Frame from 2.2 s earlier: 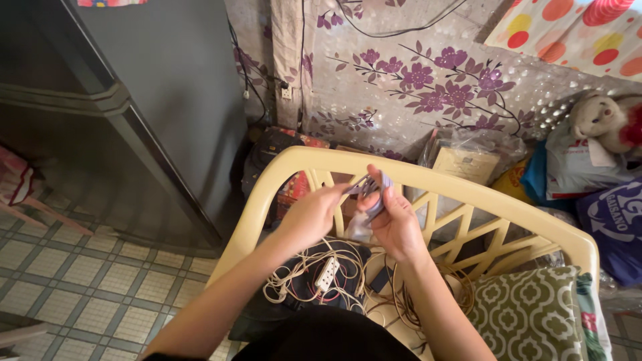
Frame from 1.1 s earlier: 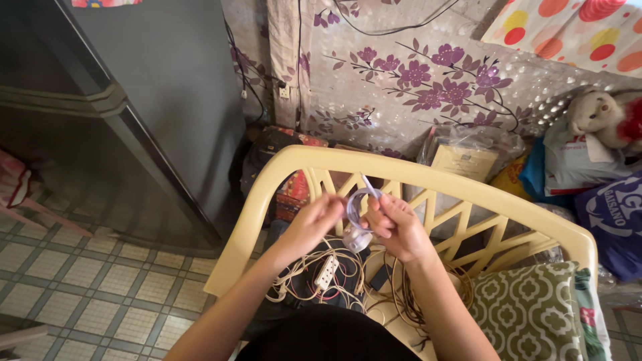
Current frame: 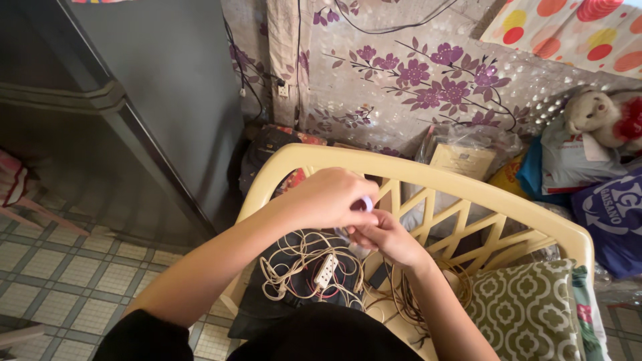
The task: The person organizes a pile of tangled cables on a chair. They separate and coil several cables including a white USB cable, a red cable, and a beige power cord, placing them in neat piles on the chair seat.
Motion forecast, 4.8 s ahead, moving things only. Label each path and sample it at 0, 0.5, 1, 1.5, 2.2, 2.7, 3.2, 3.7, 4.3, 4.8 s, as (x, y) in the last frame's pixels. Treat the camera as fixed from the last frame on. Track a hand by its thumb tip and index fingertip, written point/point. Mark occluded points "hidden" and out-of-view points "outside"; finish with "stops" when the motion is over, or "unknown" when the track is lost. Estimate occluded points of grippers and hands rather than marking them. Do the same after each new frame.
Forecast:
lavender charging cable with plug: (363, 208) (365, 202) (363, 210) (351, 201) (355, 204) (356, 203) (350, 205) (352, 207) (354, 217) (353, 225)
left hand: (373, 221)/(364, 206) (363, 220)/(381, 194) (356, 212)/(354, 204) (347, 192)/(343, 188) (349, 199)/(342, 195) (350, 200)/(343, 195) (348, 199)/(348, 194) (351, 211)/(347, 201) (357, 217)/(350, 207) (356, 219)/(357, 209)
right hand: (355, 224)/(351, 232) (361, 217)/(355, 227) (367, 207)/(360, 223) (360, 188)/(355, 182) (351, 212)/(353, 193) (347, 213)/(351, 202) (353, 217)/(354, 188) (370, 204)/(375, 182) (367, 216)/(363, 205) (366, 225)/(369, 215)

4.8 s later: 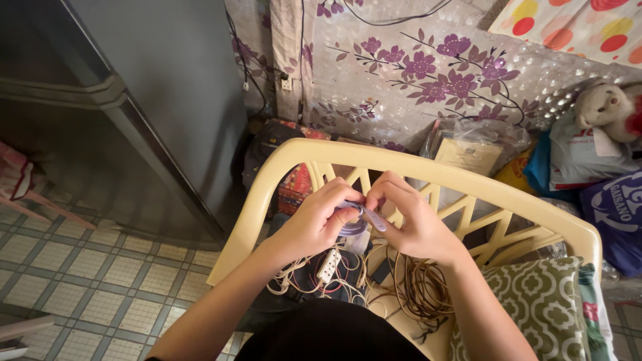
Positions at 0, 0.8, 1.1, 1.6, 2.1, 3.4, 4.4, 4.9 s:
lavender charging cable with plug: (354, 219) (354, 223) (355, 220) (354, 238) (383, 318) (404, 360) stops
red USB cable: (323, 284) (323, 284) (323, 284) (323, 284) (323, 284) (323, 284) (304, 295) (321, 245)
left hand: (357, 212)/(358, 202) (357, 209)/(356, 199) (355, 203)/(357, 197) (336, 219)/(339, 219) (374, 316)/(371, 308) (329, 303)/(327, 308) (301, 316)/(308, 294) (321, 254)/(319, 261)
right hand: (368, 218)/(371, 208) (369, 218)/(372, 205) (368, 223)/(376, 202) (369, 253)/(355, 248) (393, 323)/(387, 325) (375, 353)/(386, 344) (305, 315)/(304, 309) (328, 244)/(326, 238)

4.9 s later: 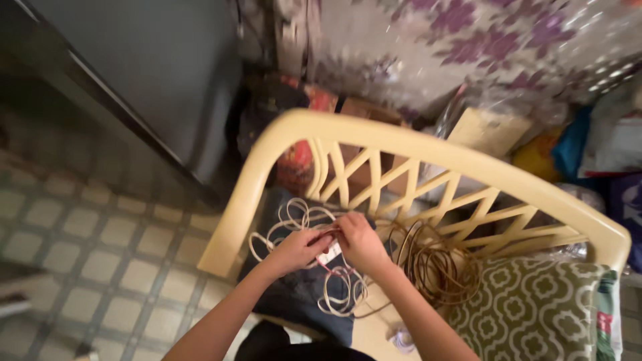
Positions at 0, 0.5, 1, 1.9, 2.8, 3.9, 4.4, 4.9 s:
red USB cable: (329, 233) (331, 158) (298, 133) (306, 114) (328, 124) (375, 166) (378, 166) (357, 206)
left hand: (327, 241)/(325, 247) (329, 176)/(340, 181) (236, 179)/(249, 180) (290, 136)/(303, 134) (322, 133)/(321, 134) (364, 166)/(373, 162) (356, 145)/(360, 159) (377, 192)/(385, 199)
right hand: (337, 232)/(336, 225) (334, 160)/(324, 167) (348, 117)/(341, 130) (359, 77)/(317, 74) (353, 112)/(344, 108) (433, 135)/(410, 121) (427, 164)/(405, 158) (441, 165)/(417, 145)

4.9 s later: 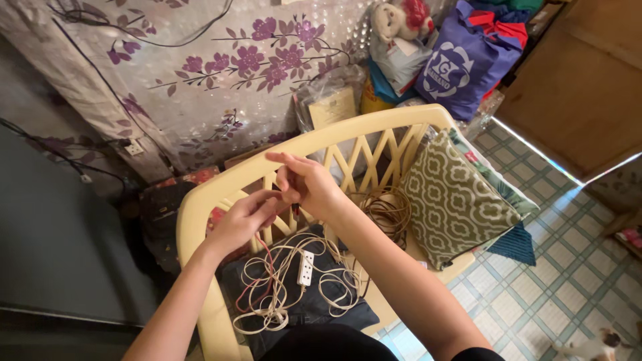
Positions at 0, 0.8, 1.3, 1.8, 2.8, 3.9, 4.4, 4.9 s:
red USB cable: (273, 221) (275, 206) (273, 197) (266, 186) (212, 216) (180, 220) (230, 198) (230, 201)
left hand: (275, 201)/(285, 201) (283, 188)/(291, 184) (275, 171)/(281, 169) (262, 169)/(269, 169) (208, 179)/(221, 179) (158, 212)/(172, 218) (232, 242)/(233, 241) (220, 213)/(224, 214)
right hand: (293, 154)/(272, 154) (297, 173)/(289, 177) (288, 174)/(277, 192) (299, 151)/(271, 163) (221, 190)/(215, 203) (196, 204)/(191, 228) (227, 120)/(208, 132) (218, 151)/(200, 158)

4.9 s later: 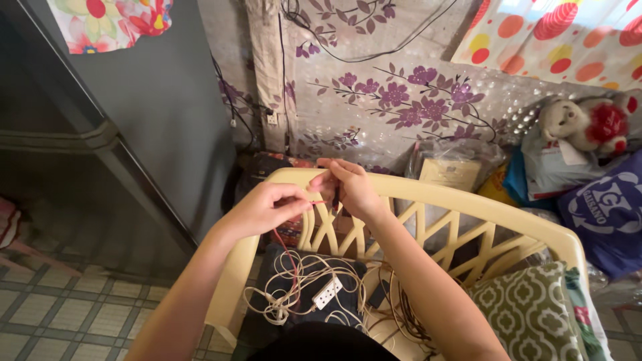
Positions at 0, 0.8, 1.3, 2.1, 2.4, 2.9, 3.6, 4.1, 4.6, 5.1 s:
red USB cable: (317, 203) (334, 180) (334, 201) (351, 194) (340, 199) (308, 198) (336, 186) (320, 211) (332, 206) (331, 211)
left hand: (307, 205)/(308, 208) (312, 192)/(318, 189) (327, 204)/(319, 206) (320, 203)/(327, 199) (322, 215)/(316, 217) (267, 176)/(270, 184) (289, 215)/(286, 215) (304, 202)/(303, 204) (311, 195)/(330, 203) (315, 195)/(328, 211)
right hand: (334, 162)/(318, 160) (362, 159)/(330, 162) (340, 184)/(331, 174) (378, 157)/(341, 156) (340, 181)/(332, 176) (331, 183)/(317, 195) (369, 159)/(360, 149) (329, 205)/(311, 212) (350, 184)/(330, 203) (348, 187)/(338, 207)

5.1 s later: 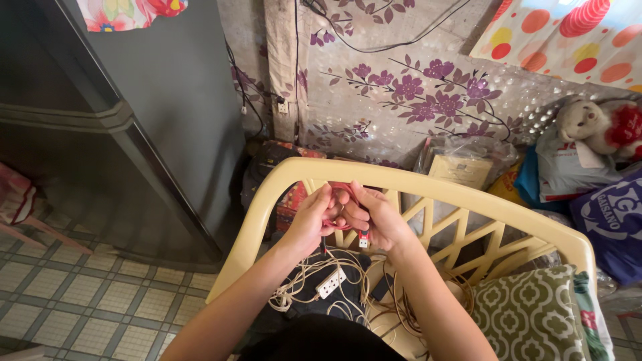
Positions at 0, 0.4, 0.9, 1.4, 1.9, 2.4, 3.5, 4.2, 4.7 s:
red USB cable: (341, 204) (343, 201) (340, 200) (324, 179) (303, 182) (275, 202) (342, 185) (317, 242) (338, 182)
left hand: (325, 186)/(338, 203) (329, 187)/(340, 204) (295, 203)/(294, 197) (154, 210)/(150, 211) (115, 221)/(116, 222) (91, 292)/(102, 281) (153, 180)/(151, 180) (204, 172)/(203, 174) (328, 168)/(344, 177)
right hand: (360, 180)/(348, 200) (357, 181)/(351, 201) (402, 177)/(390, 183) (489, 171)/(484, 174) (468, 150)/(454, 149) (431, 109)/(421, 115) (546, 169)/(534, 171) (466, 145)/(451, 152) (364, 151)/(357, 156)

